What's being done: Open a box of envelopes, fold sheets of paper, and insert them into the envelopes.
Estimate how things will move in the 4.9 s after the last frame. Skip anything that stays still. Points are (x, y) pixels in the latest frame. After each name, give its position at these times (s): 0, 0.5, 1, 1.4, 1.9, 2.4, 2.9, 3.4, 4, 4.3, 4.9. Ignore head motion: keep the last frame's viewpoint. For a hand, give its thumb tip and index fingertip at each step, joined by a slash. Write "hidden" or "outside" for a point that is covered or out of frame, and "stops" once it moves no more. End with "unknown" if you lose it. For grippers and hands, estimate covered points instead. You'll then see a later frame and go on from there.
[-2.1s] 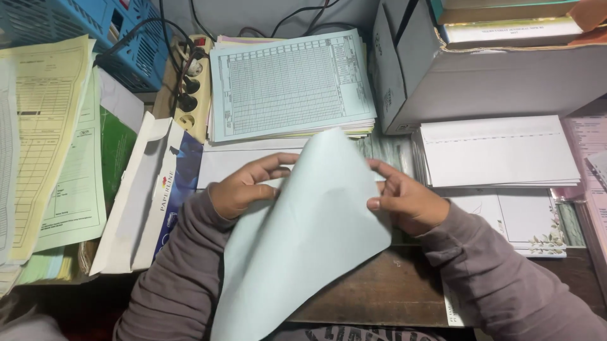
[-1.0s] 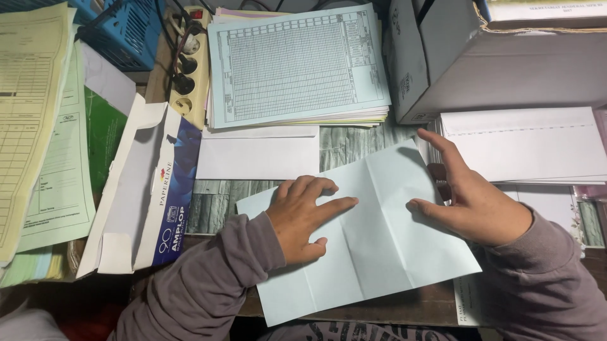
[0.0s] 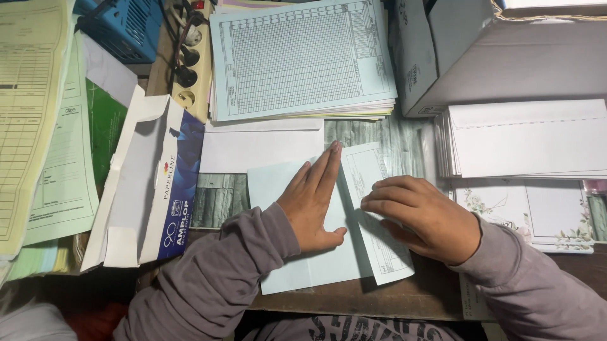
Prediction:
light blue printed sheet of paper: (337, 218) (338, 215) (336, 220) (336, 220) (337, 220) (337, 220) (339, 220) (339, 220) (391, 194) (355, 202) (371, 216)
left hand: (348, 230)/(340, 150) (362, 231)/(358, 167) (364, 241)/(357, 169) (368, 244)/(354, 167) (370, 247)/(357, 168) (372, 245)/(358, 167) (372, 246)/(358, 167) (373, 246)/(362, 161) (265, 193)/(239, 95) (169, 160)/(233, 108) (362, 250)/(379, 215)
right hand: (383, 225)/(362, 208) (377, 226)/(366, 204) (371, 240)/(368, 192) (368, 241)/(362, 195) (383, 243)/(378, 193) (386, 234)/(380, 194) (413, 266)/(390, 194) (394, 216)/(394, 170) (439, 211)/(443, 185) (422, 214)/(415, 218) (439, 232)/(422, 227)

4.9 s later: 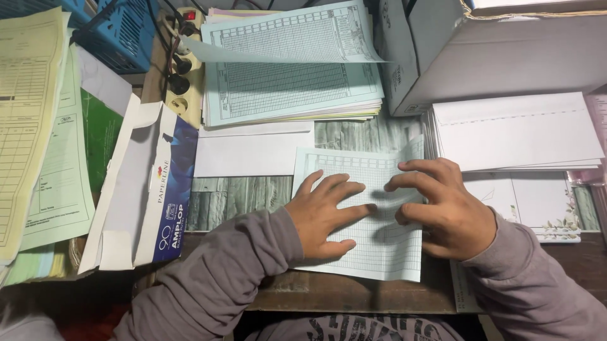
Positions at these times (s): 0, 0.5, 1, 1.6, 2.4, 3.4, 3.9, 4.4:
light blue printed sheet of paper: (360, 213) (348, 213) (347, 213) (342, 213) (342, 214) (344, 215) (369, 168) (341, 205)
left hand: (353, 246)/(369, 212) (332, 195)/(349, 160) (362, 249)/(363, 177) (354, 271)/(354, 175) (348, 278)/(358, 172) (352, 278)/(359, 165) (353, 214)/(343, 146) (283, 147)/(295, 147)
right hand: (427, 226)/(409, 221) (375, 217)/(369, 191) (369, 223)/(368, 200) (378, 268)/(372, 186) (387, 280)/(364, 179) (382, 204)/(403, 140) (395, 189)/(392, 161) (376, 209)/(373, 209)

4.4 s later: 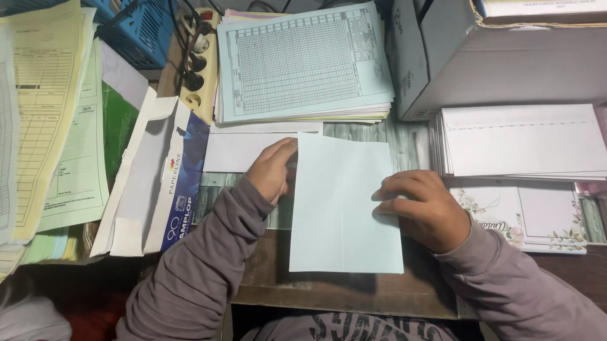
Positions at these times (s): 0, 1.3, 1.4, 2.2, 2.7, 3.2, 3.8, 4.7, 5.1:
light blue printed sheet of paper: (345, 206) (349, 212) (350, 211) (370, 216) (379, 211) (376, 216) (382, 218) (384, 205) (362, 230)
white envelope with patterned flap: (525, 140) (525, 140) (525, 140) (525, 140) (525, 140) (525, 140) (525, 140) (458, 169) (396, 183)
left hand: (291, 146)/(303, 147) (314, 175)/(297, 146) (318, 176)/(299, 148) (355, 198)/(357, 195) (369, 230)/(374, 190) (369, 272)/(370, 186) (356, 290)/(382, 184) (373, 240)/(398, 219) (372, 223)/(382, 208)
right hand: (380, 211)/(377, 210) (377, 230)/(363, 203) (377, 230)/(364, 203) (382, 231)/(377, 212) (406, 214)/(395, 182) (373, 239)/(369, 180) (404, 224)/(403, 180) (468, 190)/(465, 191) (374, 239)/(374, 213)

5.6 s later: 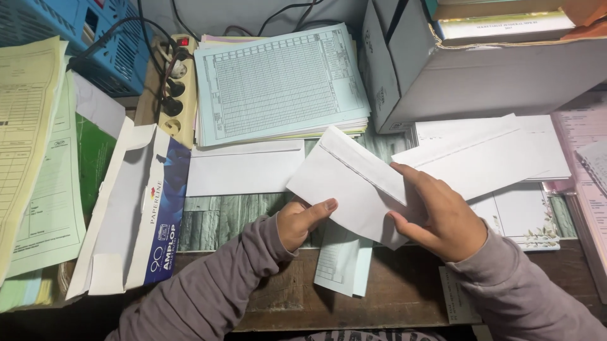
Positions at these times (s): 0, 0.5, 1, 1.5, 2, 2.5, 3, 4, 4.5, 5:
white envelope with patterned flap: (356, 187) (356, 186) (357, 186) (358, 211) (364, 185) (353, 195) (347, 202) (342, 218) (340, 221) (339, 222)
white envelope: (465, 159) (492, 156) (497, 151) stops
left hand: (334, 203)/(347, 187) (342, 195)/(348, 208) (338, 198)/(349, 194) (368, 240)/(360, 227) (332, 197)/(333, 180) (331, 195)/(329, 164) (365, 225)/(310, 144) (338, 234)/(311, 155) (335, 237)/(316, 161) (322, 219)/(313, 156)
right hand: (391, 217)/(395, 167) (412, 191)/(404, 152) (420, 179)/(419, 152) (375, 237)/(379, 171) (410, 198)/(388, 188) (370, 218)/(362, 205) (360, 236)/(346, 204) (356, 230)/(347, 234) (346, 229)/(339, 221) (350, 228)/(344, 224)

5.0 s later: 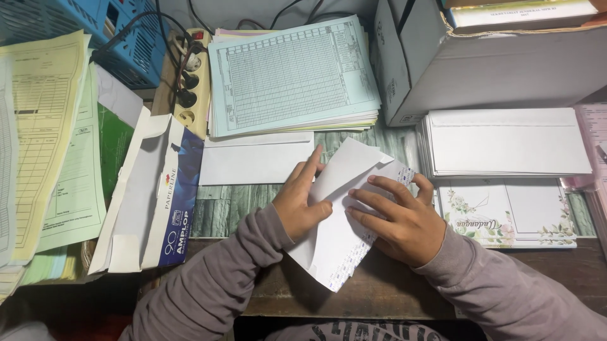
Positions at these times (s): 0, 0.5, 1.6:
white envelope with patterned flap: (345, 212) (307, 171) (324, 193)
left hand: (329, 208)/(321, 147) (301, 176)/(277, 118) (324, 201)/(316, 138)
right hand: (356, 218)/(350, 213) (356, 229)/(338, 223) (364, 210)/(368, 203)

